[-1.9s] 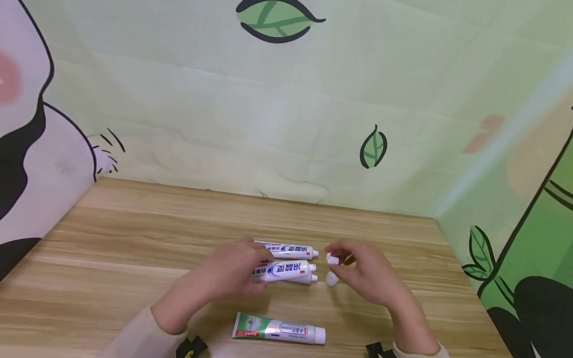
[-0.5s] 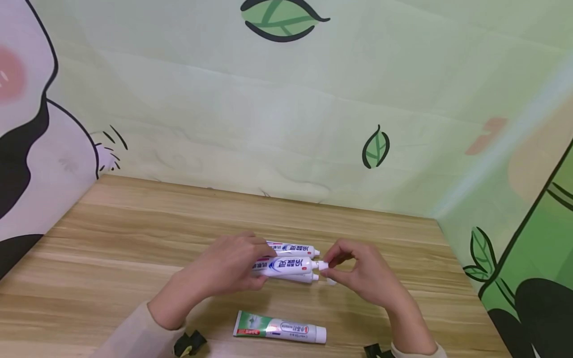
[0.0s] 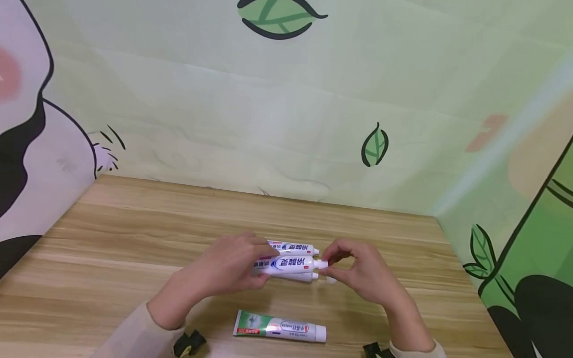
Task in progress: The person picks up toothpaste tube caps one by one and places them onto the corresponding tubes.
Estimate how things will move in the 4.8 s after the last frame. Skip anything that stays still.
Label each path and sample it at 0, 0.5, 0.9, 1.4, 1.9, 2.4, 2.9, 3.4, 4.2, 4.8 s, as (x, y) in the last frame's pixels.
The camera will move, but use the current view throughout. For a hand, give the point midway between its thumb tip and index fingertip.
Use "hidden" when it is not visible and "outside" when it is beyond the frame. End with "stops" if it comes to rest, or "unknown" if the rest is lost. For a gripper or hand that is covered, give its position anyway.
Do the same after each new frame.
white and blue toothpaste tube: (274, 266) (280, 256) (281, 253) stops
left hand: (271, 259) (278, 251) stops

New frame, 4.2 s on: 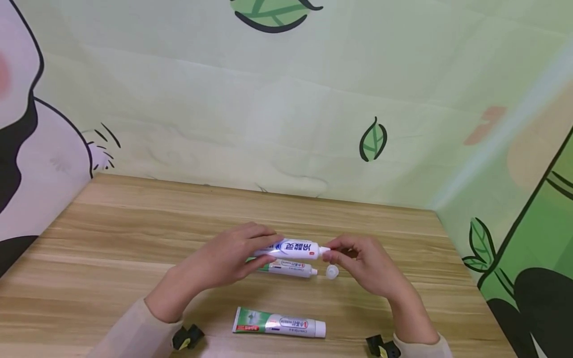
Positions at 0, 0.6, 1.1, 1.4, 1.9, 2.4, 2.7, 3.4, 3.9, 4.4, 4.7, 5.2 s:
white and blue toothpaste tube: (278, 248) (278, 248) (278, 249) (278, 249) (278, 249) (278, 248) (278, 249) (278, 247) (278, 248) (278, 252) (277, 260) (276, 270)
small white cap: (325, 252) (325, 252) (325, 253) (325, 253) (325, 253) (325, 252) (325, 252) (324, 251) (324, 252) (324, 256) (323, 261) (321, 271)
left hand: (277, 244) (277, 244) (277, 245) (277, 245) (276, 245) (276, 245) (276, 245) (277, 244) (277, 244) (277, 248) (277, 253) (276, 265)
right hand: (317, 249) (318, 250) (317, 251) (317, 249) (318, 251) (318, 251) (318, 250) (317, 250) (317, 251) (317, 254) (316, 259) (314, 269)

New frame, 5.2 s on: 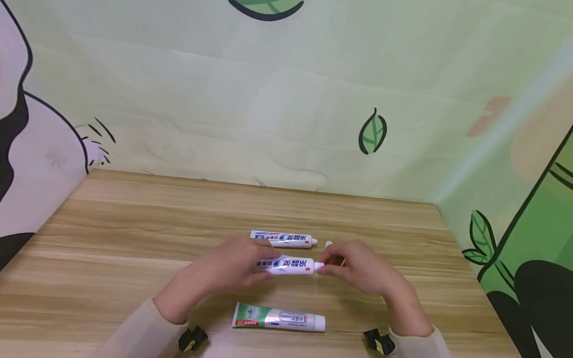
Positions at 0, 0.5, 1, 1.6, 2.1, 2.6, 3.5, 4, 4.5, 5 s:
white and blue toothpaste tube: (275, 266) (275, 275) (276, 282) stops
small white cap: (320, 266) (318, 275) (318, 282) stops
wide white cap: (331, 267) (331, 267) (331, 267) (331, 267) (331, 267) (331, 267) (331, 264) (332, 263) (328, 256) (327, 246)
left hand: (275, 260) (275, 268) (276, 276) (274, 280) (274, 278) (267, 252) (273, 256) stops
right hand: (313, 264) (313, 273) (315, 278) (315, 280) (315, 282) (319, 261) (322, 259) (320, 259) (317, 252) (318, 243)

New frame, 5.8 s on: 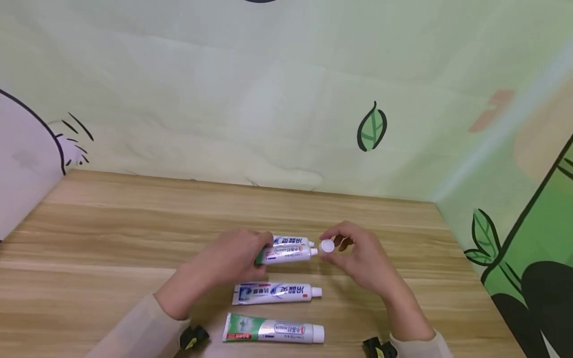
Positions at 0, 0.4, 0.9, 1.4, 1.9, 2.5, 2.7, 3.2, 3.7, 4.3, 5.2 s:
green and white toothpaste tube: (276, 255) (274, 251) (276, 251) (276, 252) (276, 252) (278, 243) (279, 239) (279, 240) (281, 235) (286, 240) (282, 235)
left hand: (266, 254) (265, 252) (267, 251) (267, 251) (268, 250) (276, 237) (278, 235) (279, 235) (280, 231) (285, 236) (283, 232)

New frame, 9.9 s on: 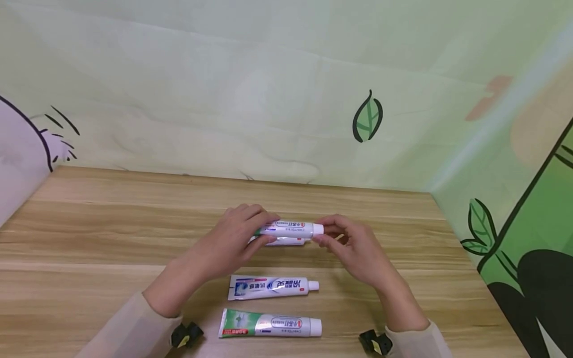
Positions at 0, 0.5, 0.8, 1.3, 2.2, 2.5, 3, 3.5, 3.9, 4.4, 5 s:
green and white toothpaste tube: (275, 230) (276, 229) (279, 231) (284, 235) (284, 236) (282, 237) (281, 241) (278, 241) (277, 240) (276, 254) (275, 260)
wide white cap: (318, 230) (319, 229) (322, 232) (324, 237) (324, 237) (323, 238) (321, 243) (317, 242) (318, 241) (316, 254) (312, 258)
left hand: (276, 225) (277, 226) (280, 228) (282, 230) (281, 230) (278, 233) (276, 238) (274, 238) (273, 238) (272, 250) (269, 255)
right hand: (310, 228) (311, 224) (313, 230) (321, 231) (319, 230) (316, 230) (312, 233) (305, 237) (306, 240) (306, 254) (304, 256)

